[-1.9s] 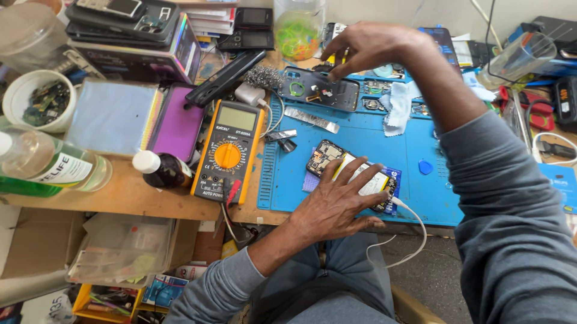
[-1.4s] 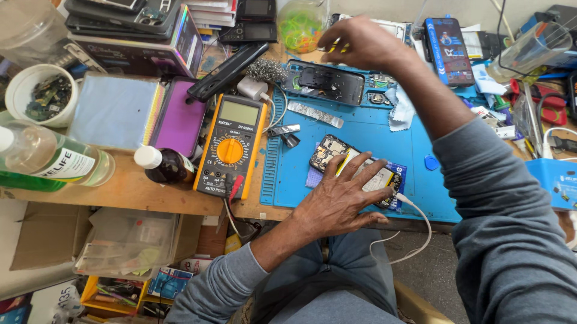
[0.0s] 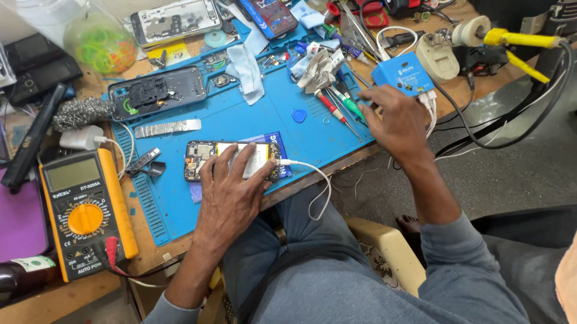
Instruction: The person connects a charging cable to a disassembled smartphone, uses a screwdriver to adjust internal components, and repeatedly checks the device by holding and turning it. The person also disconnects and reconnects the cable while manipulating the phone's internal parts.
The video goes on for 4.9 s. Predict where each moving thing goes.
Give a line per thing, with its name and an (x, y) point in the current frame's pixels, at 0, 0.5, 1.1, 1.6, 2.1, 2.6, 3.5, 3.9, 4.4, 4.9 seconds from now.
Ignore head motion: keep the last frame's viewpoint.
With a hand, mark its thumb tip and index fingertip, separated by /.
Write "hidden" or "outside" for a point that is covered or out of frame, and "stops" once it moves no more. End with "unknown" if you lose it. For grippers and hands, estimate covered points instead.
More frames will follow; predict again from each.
disassembled smartphone: (232, 161) (242, 176) (251, 203) (249, 236) (216, 224) (219, 214) (222, 177) (226, 179) (243, 211) (242, 231)
small black phone speaker cover: hidden (364, 69) (389, 124) (319, 226) (298, 217) (298, 210) (295, 169) (298, 171) (315, 205) (317, 237)
left hand: (268, 185)/(272, 161) (284, 201)/(291, 176) (304, 227)/(309, 199) (304, 262)/(293, 228) (288, 280)/(285, 242) (294, 282)/(305, 236) (277, 248)/(297, 201) (285, 249)/(300, 199) (295, 282)/(316, 236) (293, 304)/(308, 256)
right hand: (363, 108)/(361, 95) (379, 108)/(368, 77) (395, 139)/(380, 120) (324, 218)/(305, 203) (290, 201)/(272, 187) (299, 200)/(271, 174) (317, 154)/(301, 146) (333, 156)/(301, 146) (354, 192)/(316, 189) (350, 228)/(316, 227)

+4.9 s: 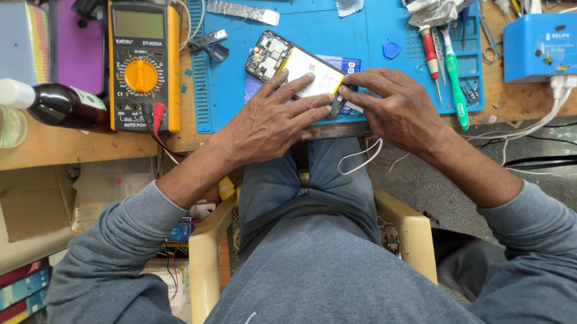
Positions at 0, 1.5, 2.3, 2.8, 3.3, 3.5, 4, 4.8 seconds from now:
disassembled smartphone: (297, 73) (261, 126) (251, 126) (230, 120) (254, 138) (260, 161) (248, 159) (242, 143)
small black phone speaker cover: (338, 102) (302, 149) (303, 148) (308, 155) (316, 166) (327, 165) (303, 176) (298, 162)
left hand: (307, 135)/(328, 108) (275, 153)/(289, 142) (272, 172)/(283, 153) (265, 159)/(262, 135) (295, 174)/(302, 169) (291, 193)/(294, 179) (280, 201)/(277, 184) (289, 184)/(283, 170)
right hand: (361, 105)/(341, 91) (322, 155)/(308, 137) (318, 131)/(284, 125) (311, 123)/(300, 124) (337, 158)/(345, 142) (347, 153)/(347, 135) (322, 155)/(317, 137) (311, 145)/(305, 126)

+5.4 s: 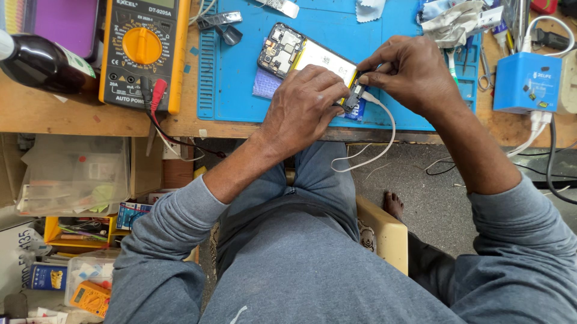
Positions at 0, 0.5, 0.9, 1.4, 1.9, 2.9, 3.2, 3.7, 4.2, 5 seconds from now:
disassembled smartphone: (310, 68) (309, 60) (319, 55) (327, 59) (329, 75) (350, 6) outside outside outside outside
small black phone speaker cover: (353, 95) (354, 85) (363, 75) (366, 79) (370, 96) hidden hidden hidden hidden (412, 9)
left hand: (343, 110)/(347, 94) (329, 109)/(349, 94) (333, 106)/(355, 90) (341, 112)/(363, 92) (348, 130)/(366, 107) (376, 69)/(394, 37) (384, 39)/outside (399, 0)/outside outside (403, 51)/(412, 19)
right hand: (362, 79)/(363, 65) (360, 72)/(360, 59) (374, 66)/(372, 55) (378, 72)/(373, 60) (393, 97)/(376, 94) (467, 30)/(474, 8) outside outside outside outside

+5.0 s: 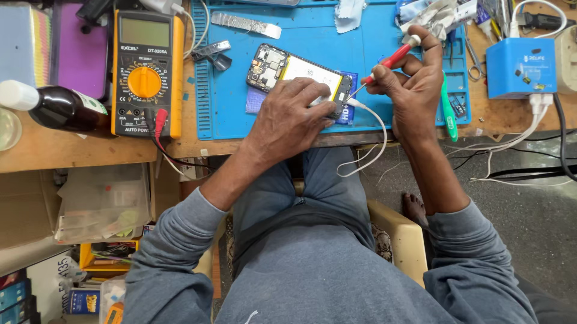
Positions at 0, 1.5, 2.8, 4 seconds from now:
disassembled smartphone: (299, 81) (302, 74) (294, 65) (293, 68)
red precision screwdriver: (386, 64) (382, 80) (365, 72) (353, 72)
left hand: (333, 123)/(333, 107) (330, 114)/(340, 99) (321, 104)/(332, 86) (320, 106)/(330, 88)
right hand: (375, 67)/(411, 28) (366, 83)/(402, 48) (341, 69)/(352, 38) (340, 74)/(347, 38)

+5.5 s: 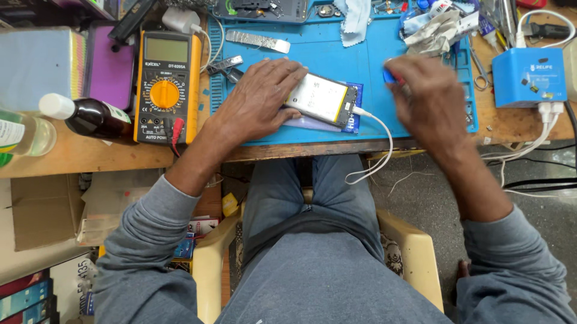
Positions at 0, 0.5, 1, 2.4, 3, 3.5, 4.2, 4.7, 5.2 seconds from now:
disassembled smartphone: (305, 94) (318, 107) (340, 73) (388, 181) (468, 266) outside outside outside outside
small black phone speaker cover: (347, 108) hidden hidden hidden hidden hidden hidden outside outside
red precision screwdriver: (398, 77) (380, 84) stops
white charging cable: (391, 146) (396, 187) (405, 233) (505, 226) (557, 315) outside outside outside outside
left hand: (298, 116)/(303, 67) (297, 118)/(291, 98) (314, 110)/(309, 77) (380, 159)/(374, 143) (478, 269)/(477, 249) outside outside outside outside
right hand: (387, 81)/(387, 63) (348, 125)/(345, 107) (382, 123)/(373, 111) (402, 220)/(405, 199) (468, 285)/(466, 269) outside outside outside outside

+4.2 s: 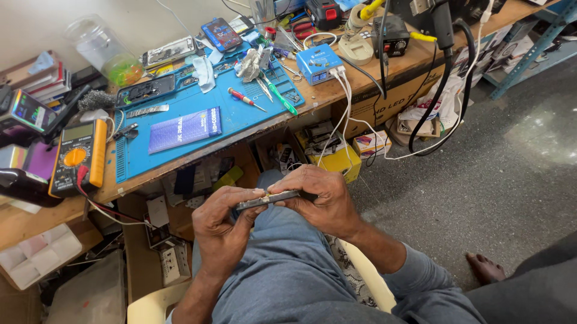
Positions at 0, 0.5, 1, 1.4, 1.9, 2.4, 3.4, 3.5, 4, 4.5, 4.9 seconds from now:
disassembled smartphone: (269, 199) (275, 255) (252, 249) (274, 260) (271, 181) (285, 132) (261, 85) (262, 83) (268, 86) (271, 84) (293, 107)
small black phone speaker cover: hidden (270, 202) (247, 197) hidden hidden hidden hidden hidden hidden hidden hidden
white charging cable: (321, 153) (291, 187) (273, 179) (283, 174) (331, 147) (316, 183) (301, 154) (302, 153) (308, 152) (309, 147) (316, 159)
left hand: (262, 203)/(259, 192) (256, 268)/(251, 265) (242, 272)/(240, 266) (266, 281)/(258, 280) (264, 186)/(260, 178) (280, 127)/(277, 111) (256, 68)/(249, 54) (257, 66)/(249, 52) (264, 70)/(256, 53) (263, 71)/(258, 58) (283, 94)/(281, 84)
right hand: (277, 203)/(275, 190) (282, 283)/(281, 279) (263, 236)/(275, 224) (270, 210)/(270, 201) (282, 184)/(285, 170) (293, 167)/(293, 154) (270, 121)/(267, 111) (271, 120)/(268, 109) (276, 121)/(275, 111) (279, 117)/(278, 107) (295, 137)/(297, 132)

